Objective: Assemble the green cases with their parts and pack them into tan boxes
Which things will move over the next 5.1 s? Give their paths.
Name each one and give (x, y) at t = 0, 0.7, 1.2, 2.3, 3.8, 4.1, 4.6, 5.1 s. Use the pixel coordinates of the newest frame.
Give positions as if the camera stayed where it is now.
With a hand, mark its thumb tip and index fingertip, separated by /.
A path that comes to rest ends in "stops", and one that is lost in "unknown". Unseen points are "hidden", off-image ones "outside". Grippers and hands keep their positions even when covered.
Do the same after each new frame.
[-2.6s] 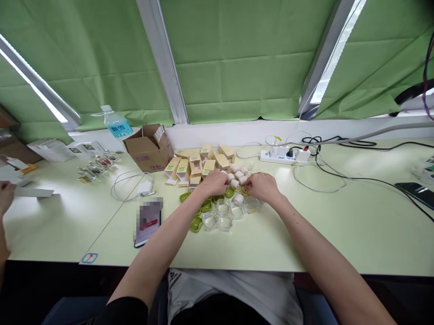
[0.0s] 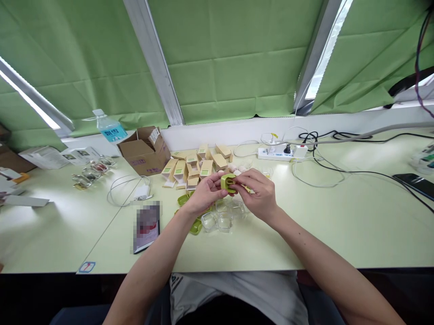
green case base: (229, 183) (229, 181) (228, 181) (230, 179) (214, 169) (215, 172) (214, 174) (223, 180)
small yellow plastic loop: (233, 187) (234, 186) (235, 185) (224, 180) hidden hidden hidden hidden
pale pink round insert: (233, 183) (233, 183) (233, 183) (233, 183) (233, 183) (230, 180) (232, 174) (233, 174)
left hand: (230, 193)/(232, 177) (229, 190)/(233, 184) (227, 188)/(233, 182) (226, 179)/(225, 179) (210, 171)/(213, 162) (212, 177)/(216, 167) (216, 183)/(217, 166) (226, 190)/(226, 171)
right hand: (235, 181)/(231, 185) (234, 179)/(235, 187) (233, 183)/(229, 183) (228, 187)/(232, 171) (244, 180)/(239, 176) (230, 185)/(234, 179) (233, 175)/(234, 171) (231, 179)/(231, 168)

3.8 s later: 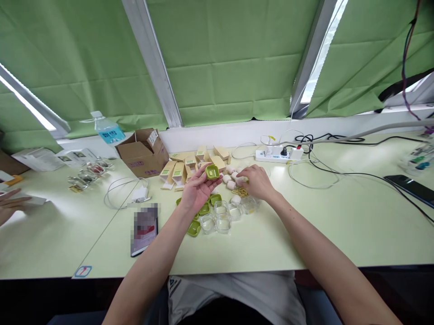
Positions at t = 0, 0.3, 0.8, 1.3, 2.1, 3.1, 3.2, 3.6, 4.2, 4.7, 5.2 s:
green case base: (212, 172) (214, 174) (213, 176) (222, 182) (222, 181) (225, 181) (225, 181) (224, 180) (221, 178) (217, 177) (210, 175)
pale pink round insert: (231, 185) (228, 182) (230, 176) (231, 176) (230, 180) (231, 181) (232, 180) (230, 180) (228, 177) (224, 176) (215, 172)
left hand: (208, 173)/(211, 164) (211, 179)/(215, 169) (215, 185)/(216, 168) (224, 192)/(224, 173) (223, 182)/(227, 171) (227, 185)/(229, 172) (227, 186)/(230, 172) (228, 186)/(230, 172) (223, 181)/(224, 167) (219, 179)/(219, 166) (209, 175)/(214, 166)
right hand: (242, 182)/(237, 178) (228, 187)/(232, 181) (231, 177)/(232, 173) (230, 181)/(229, 170) (225, 183)/(228, 176) (224, 183)/(229, 175) (225, 182)/(228, 175) (223, 181)/(227, 175) (226, 178)/(227, 173) (237, 173)/(238, 165) (265, 201)/(251, 191)

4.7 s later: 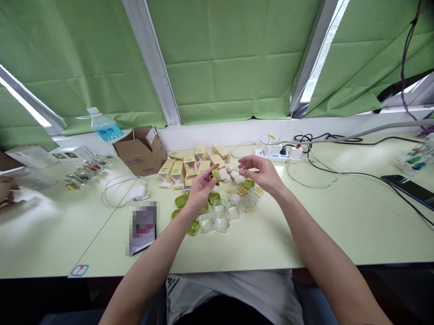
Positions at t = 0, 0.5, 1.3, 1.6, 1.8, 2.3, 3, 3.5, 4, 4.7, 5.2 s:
green case base: (216, 175) (209, 173) (221, 177) (223, 177) (224, 177) (226, 179) (228, 178) (238, 174) (241, 174) (238, 177) (237, 179)
pale pink round insert: (223, 174) (214, 170) (227, 177) (229, 178) (230, 178) (231, 182) hidden hidden hidden hidden hidden
clear case cover: (258, 191) (258, 190) (236, 177) (234, 178) (232, 178) (231, 182) (231, 182) (237, 180) (239, 180) hidden hidden
tan box with green label: (190, 164) (190, 164) (190, 164) (190, 164) (190, 164) (190, 164) (190, 164) (190, 162) (189, 163) (212, 162) (220, 169)
left hand: (218, 178)/(218, 164) (208, 173)/(213, 164) (221, 180)/(223, 165) (222, 182)/(225, 165) (225, 184)/(224, 166) (227, 187)/(224, 171) (226, 180)/(226, 167) (192, 153)/(182, 153) (197, 153)/(183, 145) (218, 174)/(201, 158) (223, 182)/(214, 168)
right hand: (237, 172)/(237, 164) (264, 200)/(250, 190) (229, 186)/(227, 170) (228, 185)/(226, 169) (227, 186)/(225, 170) (227, 189)/(226, 172) (228, 188)/(227, 171) (233, 184)/(235, 169) (233, 181)/(236, 165) (225, 175)/(227, 165) (222, 180)/(230, 165)

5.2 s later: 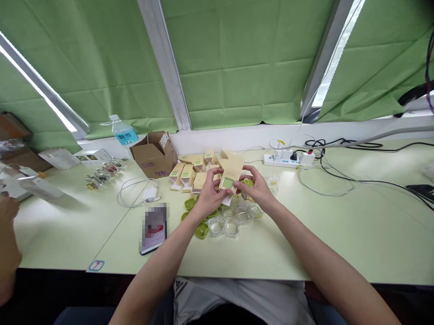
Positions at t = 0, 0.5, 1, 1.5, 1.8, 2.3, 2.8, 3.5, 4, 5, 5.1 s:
green case base: (247, 184) (250, 187) (251, 185) (251, 184) (250, 187) (248, 189) (247, 188) (243, 190) (258, 171) (246, 176) (248, 176)
clear case cover: hidden hidden hidden hidden hidden hidden hidden hidden (255, 179) (237, 176) (239, 177)
tan box with green label: (231, 173) (237, 173) (234, 170) (236, 171) (232, 170) (228, 173) (231, 171) (223, 173) (223, 179) (224, 182) (225, 183)
left hand: (233, 187)/(224, 172) (228, 185)/(231, 185) (229, 188)/(232, 174) (237, 194)/(234, 173) (231, 187)/(227, 174) (226, 181)/(219, 175) (230, 181)/(224, 168) (221, 176)/(215, 162) (222, 185)/(224, 170) (222, 190)/(228, 179) (222, 190)/(227, 180)
right hand: (232, 184)/(239, 169) (241, 172)/(249, 174) (238, 179)/(244, 171) (238, 180)/(242, 164) (237, 184)/(238, 168) (234, 189)/(235, 171) (234, 186)/(237, 170) (230, 194)/(232, 174) (253, 178)/(255, 162) (242, 186)/(241, 168) (244, 186)/(242, 169)

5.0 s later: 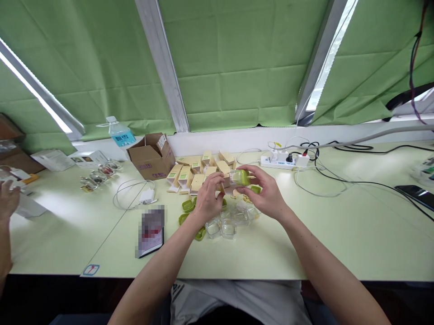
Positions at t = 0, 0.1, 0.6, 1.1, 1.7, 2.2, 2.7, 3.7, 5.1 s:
green case base: (243, 178) (245, 178) (243, 181) (232, 187) (226, 182) (225, 178) hidden hidden hidden
tan box with green label: (221, 183) (222, 184) (222, 185) (224, 187) (224, 183) (224, 179) (225, 179) (227, 182) (231, 183)
left hand: (220, 192)/(225, 181) (219, 191)/(225, 182) (219, 190)/(224, 182) (220, 192)/(226, 182) (224, 191)/(218, 177) (216, 189)/(220, 184) (218, 190)/(224, 186) (221, 191)/(222, 187) (223, 187)/(233, 170)
right hand: (239, 188)/(238, 170) (241, 187)/(239, 171) (240, 191)/(238, 175) (242, 189)/(228, 177) (250, 183)/(243, 182) (227, 196)/(233, 179) (234, 191)/(235, 168) (239, 187)/(230, 185) (236, 174)/(237, 173)

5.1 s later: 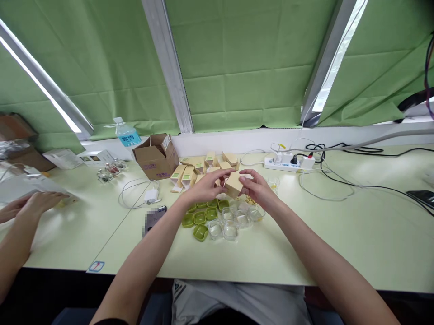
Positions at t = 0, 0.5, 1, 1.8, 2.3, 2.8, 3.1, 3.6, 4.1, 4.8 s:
tan box with green label: (233, 184) (191, 146) (191, 152) stops
tan box with green label: hidden (213, 176) (213, 176) (213, 176) (213, 176) (213, 176) (212, 176) (211, 174) (217, 168) (229, 175)
left hand: (225, 188)/(236, 172) (195, 152)/(185, 143) (194, 157)/(186, 151) (204, 184)/(204, 182) (218, 192)/(220, 190) (204, 190)/(209, 190) (201, 186)/(203, 185) (197, 185)/(202, 180) (210, 177)/(204, 165) (224, 186)/(218, 168)
right hand: (239, 176)/(240, 174) (261, 184)/(259, 180) (259, 190)/(256, 183) (256, 194)/(254, 196) (257, 189)/(252, 190) (231, 192)/(230, 191) (214, 184)/(215, 175) (210, 190)/(206, 176) (217, 188)/(213, 169) (234, 197)/(236, 173)

